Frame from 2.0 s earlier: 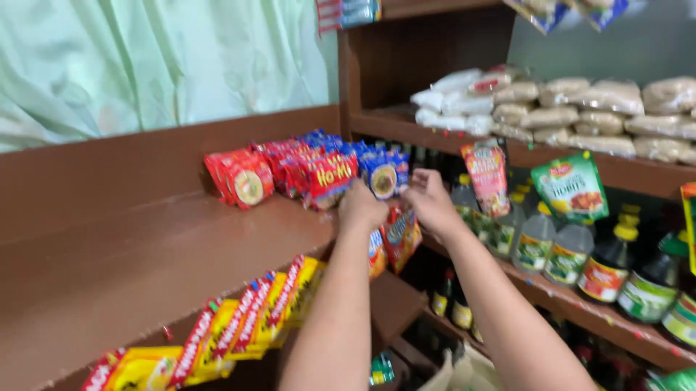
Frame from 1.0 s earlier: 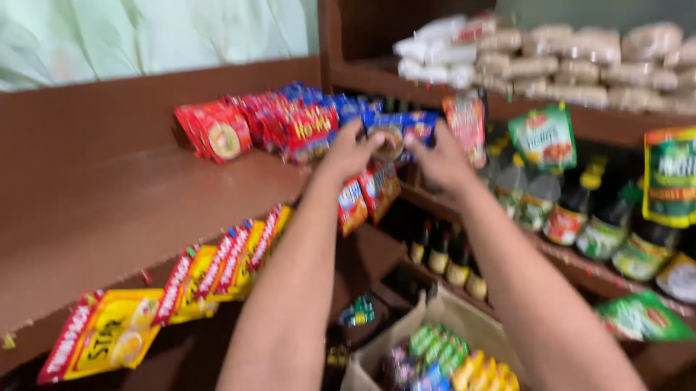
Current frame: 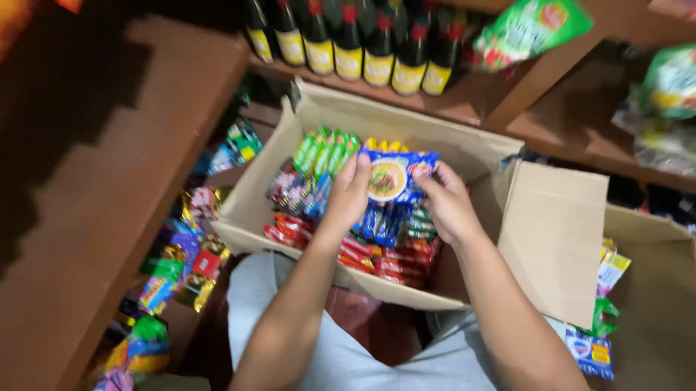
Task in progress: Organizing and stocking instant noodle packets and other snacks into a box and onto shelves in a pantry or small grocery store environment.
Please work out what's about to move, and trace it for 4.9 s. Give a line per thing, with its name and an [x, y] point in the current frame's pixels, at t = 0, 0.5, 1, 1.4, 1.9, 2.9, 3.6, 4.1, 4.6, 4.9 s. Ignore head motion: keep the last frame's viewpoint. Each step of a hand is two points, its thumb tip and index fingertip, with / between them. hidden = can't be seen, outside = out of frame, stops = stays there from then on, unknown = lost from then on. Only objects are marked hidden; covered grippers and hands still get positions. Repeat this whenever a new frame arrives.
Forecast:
blue instant noodle packet: [398, 177] [388, 186] [396, 195] [385, 190] [412, 198] [414, 175] [413, 200] [408, 187] [403, 188] [407, 193]
left hand: [365, 158]/[380, 160] [355, 163]/[367, 174] [367, 170]/[368, 183] [352, 168]/[358, 183] [389, 184]/[381, 197] [390, 186]/[382, 190] [391, 183]/[392, 191] [383, 184]/[382, 174] [345, 161]/[356, 176] [370, 173]/[369, 180]
right hand: [419, 169]/[415, 163] [432, 177]/[413, 184] [428, 181]/[423, 199] [421, 187]/[423, 211] [450, 175]/[433, 179] [453, 175]/[423, 185] [423, 199]/[418, 184] [458, 175]/[424, 173] [459, 173]/[423, 173] [461, 175]/[428, 177]

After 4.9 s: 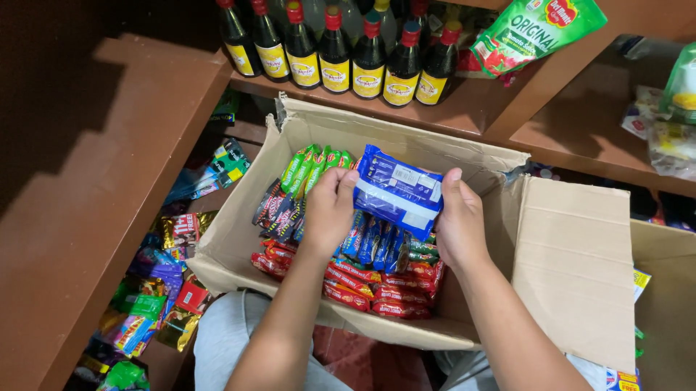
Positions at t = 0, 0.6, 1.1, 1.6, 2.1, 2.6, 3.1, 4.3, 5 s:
blue instant noodle packet: [398, 193] [403, 191] [401, 186] [404, 187] [395, 187] [398, 182] [398, 180] [402, 193] [394, 207]
left hand: [355, 173]/[355, 181] [372, 176]/[378, 182] [372, 175]/[384, 180] [396, 207]/[383, 180] [381, 195]/[372, 174] [373, 184]/[376, 161] [362, 181]/[377, 162] [409, 225]/[393, 175] [384, 212]/[374, 173]
right hand: [457, 170]/[421, 174] [425, 180]/[418, 171] [416, 182]/[434, 151] [405, 203]/[418, 169] [400, 207]/[409, 171] [407, 199]/[409, 168] [429, 188]/[435, 148] [429, 188]/[419, 171] [404, 214]/[400, 179]

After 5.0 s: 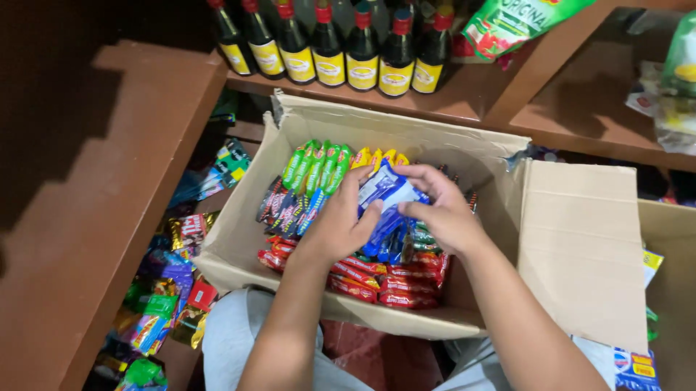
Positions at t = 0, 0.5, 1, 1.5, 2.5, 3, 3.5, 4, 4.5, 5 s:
blue instant noodle packet: [389, 200] [392, 207] [384, 197] [391, 193] [396, 192] [397, 186] [384, 186] [402, 211] [428, 232] [411, 233]
left hand: [379, 205]/[368, 166] [393, 216]/[379, 208] [366, 192]/[365, 187] [372, 202]/[374, 194] [359, 195]/[353, 180] [367, 185]/[364, 196] [347, 177]/[346, 187] [375, 174]/[368, 170] [390, 235]/[379, 218] [385, 220]/[379, 216]
right hand: [400, 207]/[395, 171] [408, 195]/[405, 183] [422, 185]/[414, 188] [408, 185]/[407, 186] [432, 166]/[429, 172] [440, 163]/[440, 168] [423, 174]/[436, 156] [405, 206]/[398, 191] [434, 231]/[444, 222] [412, 231]/[421, 221]

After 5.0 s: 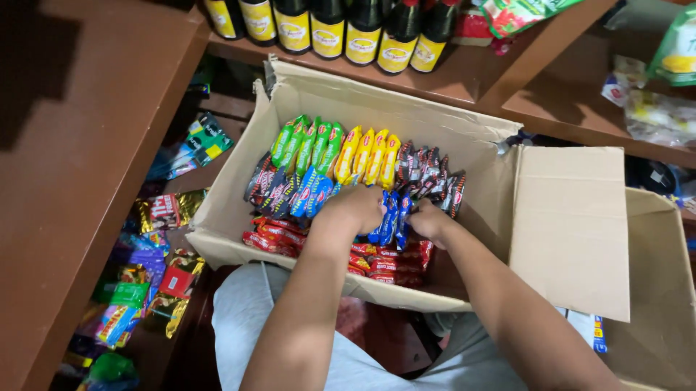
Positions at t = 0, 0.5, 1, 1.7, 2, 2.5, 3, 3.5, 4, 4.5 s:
blue instant noodle packet: [405, 220] [402, 224] [400, 232] [399, 231] [399, 229] [400, 231] [391, 225] [391, 233] hidden hidden
left hand: [382, 209]/[375, 204] [387, 220]/[381, 212] [377, 232]/[374, 227] [375, 234]/[371, 229] [376, 232]/[371, 227] [387, 232]/[378, 211] [392, 220]/[381, 196] [391, 217]/[378, 186] [386, 217]/[378, 186] [389, 216]/[390, 186]
right hand: [406, 218]/[415, 208] [411, 218]/[410, 213] [404, 220]/[406, 224] [415, 218]/[401, 212] [400, 228]/[404, 218] [399, 232]/[406, 221] [389, 226]/[398, 216] [387, 226]/[391, 214] [382, 237]/[383, 230] [392, 240]/[386, 226]

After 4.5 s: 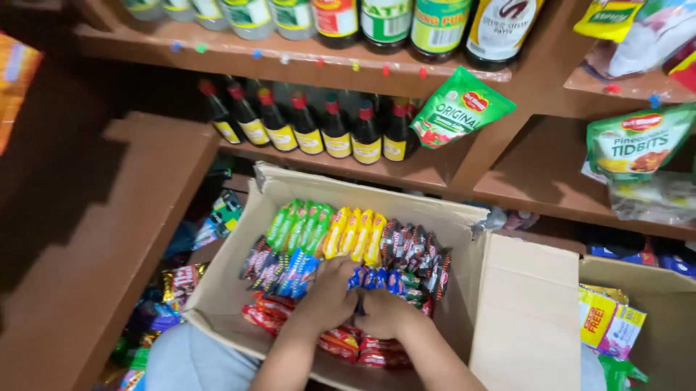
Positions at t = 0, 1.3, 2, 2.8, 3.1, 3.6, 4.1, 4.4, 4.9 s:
left hand: [353, 293]/[355, 264] outside outside outside outside outside outside outside outside
right hand: [355, 316]/[354, 299] outside outside outside outside outside outside outside outside

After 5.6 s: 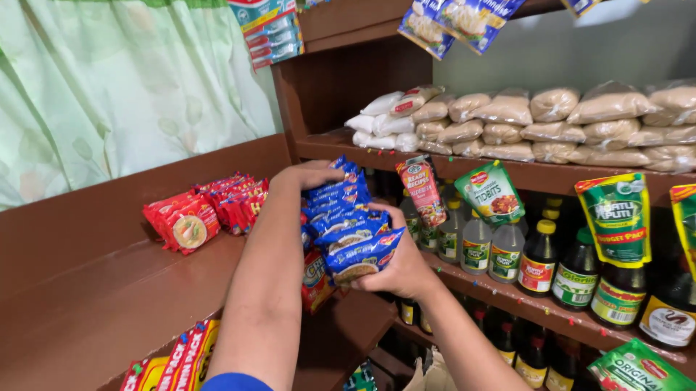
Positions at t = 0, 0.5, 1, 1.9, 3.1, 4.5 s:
stack of blue instant noodle packets: [344, 219] [263, 214] [80, 316] [67, 321] [67, 321] hidden
blue instant noodle packet: [364, 257] [294, 257] [124, 334] [197, 280] [377, 320] outside
left hand: [346, 177]/[347, 177] [260, 153]/[264, 152] [76, 265]/[70, 268] [79, 226]/[25, 217] [350, 296]/[361, 293] outside
right hand: [355, 285]/[370, 206] [287, 291]/[290, 195] [118, 374]/[111, 272] [185, 279]/[198, 249] [404, 293]/[388, 289] outside

